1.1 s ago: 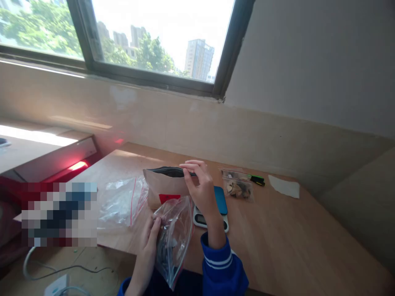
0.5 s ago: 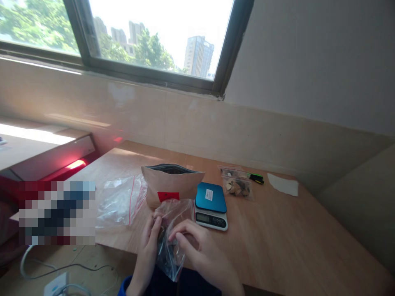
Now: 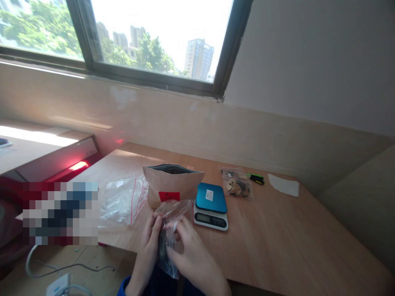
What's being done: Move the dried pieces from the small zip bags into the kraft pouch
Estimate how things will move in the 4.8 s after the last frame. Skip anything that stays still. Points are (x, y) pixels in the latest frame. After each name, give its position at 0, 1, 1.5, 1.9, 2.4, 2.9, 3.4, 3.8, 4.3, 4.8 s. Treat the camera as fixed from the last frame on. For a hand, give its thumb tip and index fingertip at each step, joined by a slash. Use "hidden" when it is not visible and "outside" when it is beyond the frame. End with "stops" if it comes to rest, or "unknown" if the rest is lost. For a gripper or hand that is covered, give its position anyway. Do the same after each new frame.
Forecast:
clear zip bag with red seal: (171, 238) (175, 246) (178, 246) (180, 247) hidden hidden (167, 230) (167, 230) (165, 230) (160, 229)
tan and dark dried pieces: hidden hidden hidden hidden (193, 222) (189, 165) (183, 167) (175, 166) hidden hidden
brown and dark dried pieces: hidden hidden hidden hidden hidden hidden (171, 225) (172, 226) (173, 230) (179, 199)
left hand: (160, 222)/(161, 217) (166, 233)/(168, 223) (164, 240)/(171, 224) unknown
right hand: (170, 247)/(160, 231) (161, 272)/(163, 230) (165, 263)/(165, 239) (168, 263)/(166, 242) (191, 230)/(197, 220) (198, 166)/(199, 165) (172, 165)/(171, 166) (178, 157)/(177, 159) (176, 225)/(170, 226) (151, 274)/(149, 250)

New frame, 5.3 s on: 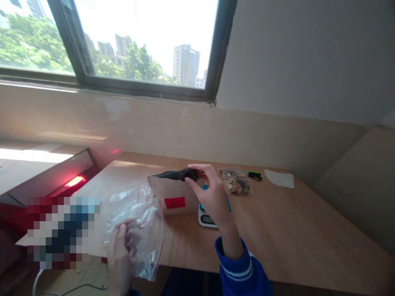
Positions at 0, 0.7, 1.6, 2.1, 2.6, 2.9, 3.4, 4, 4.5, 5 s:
clear zip bag with red seal: (142, 238) (124, 216) stops
clear zip bag with red seal: (238, 184) (232, 182) (248, 195) (200, 248) (201, 259) (196, 257) (189, 250) (185, 240) (180, 233) (185, 240)
left hand: (125, 225)/(132, 223) (124, 204)/(100, 204) (139, 220)/(140, 214) (178, 233)/(184, 249) (186, 239)/(188, 251) (182, 238)/(182, 245) (189, 242)/(186, 253) (192, 249)/(187, 264) (186, 241)/(186, 252) (194, 258)/(192, 266)
right hand: (189, 179)/(189, 170) (236, 181)/(228, 177) (248, 198)/(248, 191) (208, 257)/(199, 246) (210, 267)/(198, 261) (214, 276)/(196, 254) (191, 258)/(192, 257) (202, 247)/(201, 248) (189, 247)/(188, 248) (203, 244)/(202, 253)

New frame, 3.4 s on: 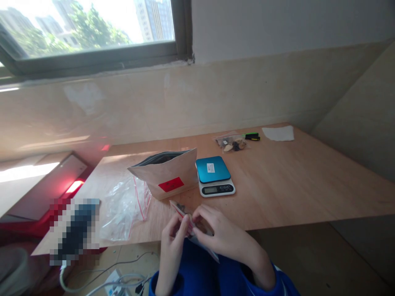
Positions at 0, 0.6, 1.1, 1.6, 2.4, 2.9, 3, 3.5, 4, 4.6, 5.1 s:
clear zip bag with red seal: (190, 225) (185, 218) (177, 213) (185, 217) (203, 225) (186, 220) (185, 219) (184, 219) (178, 219) (176, 219) (173, 223)
dark round dried pieces with a tan slice: hidden hidden hidden hidden hidden hidden hidden (198, 228) (197, 223) (189, 180) (161, 153)
left hand: (190, 218)/(190, 226) (194, 223)/(193, 235) (187, 218)/(189, 226) (199, 229)/(199, 235) unknown
right hand: (194, 231)/(195, 229) (205, 218)/(203, 220) (191, 222)/(190, 223) (204, 216)/(204, 225) (219, 196)/(218, 198) (196, 220)/(193, 218) (193, 228)/(188, 219) (194, 240)/(191, 217) (193, 237)/(192, 218) (195, 187)/(196, 168) (166, 160)/(158, 147)

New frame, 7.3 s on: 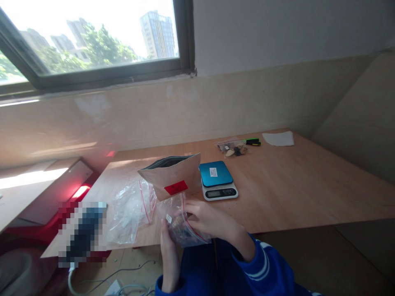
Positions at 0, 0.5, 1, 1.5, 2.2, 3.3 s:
clear zip bag with red seal: (181, 222) (181, 219) (179, 220) (180, 225) (179, 226) (138, 225)
bunch of tan dried slices: hidden hidden hidden (185, 225) (196, 203) hidden
left hand: (163, 219)/(170, 213) (160, 219)/(171, 212) (158, 220)/(168, 212) (166, 216)/(176, 212) (157, 221)/(166, 215) (123, 210)/(127, 218)
right hand: (186, 221)/(175, 218) (187, 163)/(186, 154) (193, 195)/(183, 203) (192, 247)/(175, 227) (195, 221)/(197, 194) (223, 168)/(218, 168)

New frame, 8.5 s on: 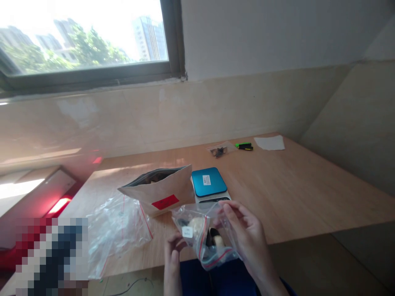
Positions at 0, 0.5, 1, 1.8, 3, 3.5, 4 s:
clear zip bag with red seal: (204, 234) (183, 248) (189, 257) (174, 250) (164, 250) stops
pale and black dried pieces: hidden hidden (185, 238) (191, 233) (151, 165) (146, 181) (155, 185)
bunch of pale dried slices: hidden hidden hidden (182, 269) (171, 270) stops
left hand: (174, 253)/(183, 243) (166, 238)/(160, 230) (177, 243)/(175, 236) (155, 242)/(161, 233) (144, 248)/(152, 239) stops
right hand: (222, 206)/(217, 205) (204, 236)/(197, 236) (185, 259)/(177, 230) (194, 236)/(192, 218) (156, 174)/(151, 166) (152, 184)/(147, 184) (177, 171)/(175, 179)

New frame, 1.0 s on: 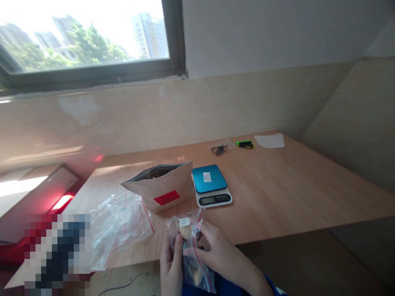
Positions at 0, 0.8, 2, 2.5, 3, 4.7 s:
clear zip bag with red seal: (190, 249) (176, 243) (167, 244) (168, 245) (168, 246) (161, 259)
pale and black dried pieces: (187, 231) (193, 226) (154, 161) (149, 176) (157, 180) hidden
bunch of pale dried slices: hidden (184, 262) (173, 262) (174, 264) (174, 264) (153, 234)
left hand: (179, 237)/(177, 231) (158, 236)/(163, 228) (147, 241)/(154, 233) stops
right hand: (187, 251)/(179, 223) (196, 229)/(194, 212) (159, 169)/(154, 161) (155, 179)/(150, 179) (179, 166)/(177, 175) (164, 230)/(158, 228)

